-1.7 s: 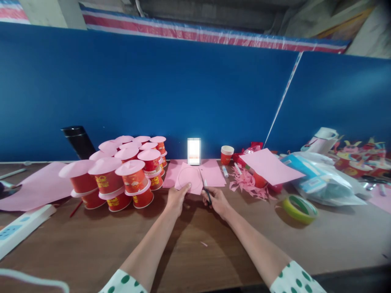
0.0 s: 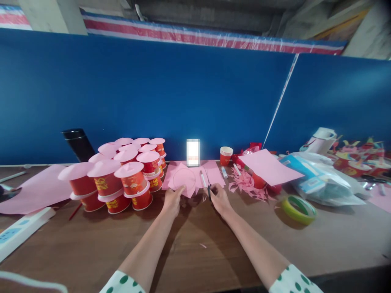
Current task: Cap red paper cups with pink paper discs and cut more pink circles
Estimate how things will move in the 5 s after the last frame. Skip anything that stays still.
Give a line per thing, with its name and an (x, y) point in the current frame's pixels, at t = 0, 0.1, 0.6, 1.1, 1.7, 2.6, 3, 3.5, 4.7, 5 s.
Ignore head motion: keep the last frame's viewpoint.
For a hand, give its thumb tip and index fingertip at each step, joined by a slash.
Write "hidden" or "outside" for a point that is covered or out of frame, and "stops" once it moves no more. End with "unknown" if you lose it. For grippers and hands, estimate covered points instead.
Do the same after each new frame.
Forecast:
right hand: (205, 188)/(210, 191) (205, 188)/(210, 190) (204, 190)/(211, 193) (205, 190)/(208, 189) (203, 191)/(204, 185) (200, 191)/(199, 184) (200, 190)/(200, 183) (201, 189)/(200, 184) (204, 188)/(203, 182) (209, 186)/(208, 180)

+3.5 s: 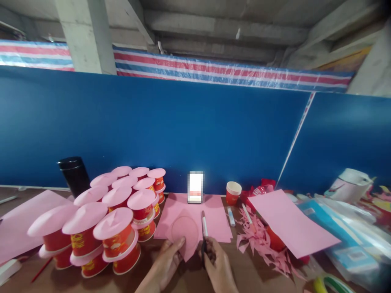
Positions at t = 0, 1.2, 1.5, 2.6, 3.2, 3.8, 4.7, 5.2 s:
black-handled scissors: (204, 243) (207, 241) (212, 236) (216, 234) stops
pink paper piece with traced circle: (185, 234) (180, 228) (179, 227) (183, 242) (179, 242) stops
small pink paper scraps: hidden (196, 246) (196, 246) (196, 246) (203, 256) (202, 256) (196, 259) (199, 262)
left hand: (185, 238)/(183, 240) (182, 235)/(180, 233) (180, 233)/(178, 230) (192, 249)/(187, 231) (205, 267)/(206, 271) (206, 267)/(208, 270) (199, 256)/(202, 261) (205, 266)/(210, 270)
right hand: (202, 251)/(201, 238) (207, 248)/(205, 236) (213, 244)/(212, 233) (215, 240)/(215, 231) stops

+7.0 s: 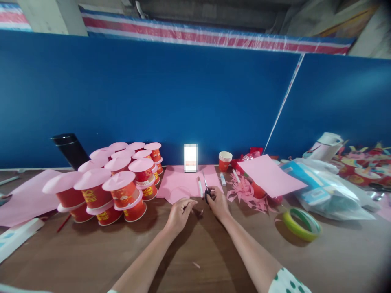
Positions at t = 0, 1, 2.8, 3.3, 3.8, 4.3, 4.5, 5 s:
pink paper piece with traced circle: (177, 195) (177, 195) (177, 195) (177, 195) (177, 195) (182, 198) (187, 200) (195, 192)
left hand: (194, 202)/(197, 207) (195, 204)/(195, 209) (193, 197)/(195, 199) unknown

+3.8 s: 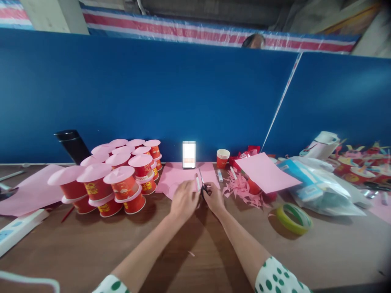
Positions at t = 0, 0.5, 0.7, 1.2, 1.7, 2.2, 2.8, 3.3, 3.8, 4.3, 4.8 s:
black-handled scissors: (203, 186) (204, 187) (204, 187) (208, 184) (209, 183) (208, 185) (211, 184) (207, 185) (208, 185) (206, 185) (197, 193)
pink paper piece with traced circle: (173, 191) (180, 193) (185, 194) (192, 187) (193, 186) (194, 189) (192, 190) (190, 190) (189, 191) (183, 187) (179, 185)
left hand: (198, 190)/(198, 181) (186, 198)/(180, 193) (188, 201)/(185, 193) (188, 193)/(187, 185) (188, 193)/(187, 184) (190, 197)/(192, 186) (188, 187)/(188, 184) (191, 193)/(190, 191) (193, 195)/(193, 192) (187, 189)/(186, 188) (184, 186)/(184, 185)
right hand: (204, 191)/(204, 185) (204, 191)/(204, 185) (204, 190)/(204, 185) (204, 187)/(207, 180) (205, 185)/(207, 179) (203, 188)/(205, 180) (205, 187)/(208, 178) (200, 188)/(205, 181) (201, 189)/(206, 180) (200, 188)/(202, 182) (193, 196)/(192, 196)

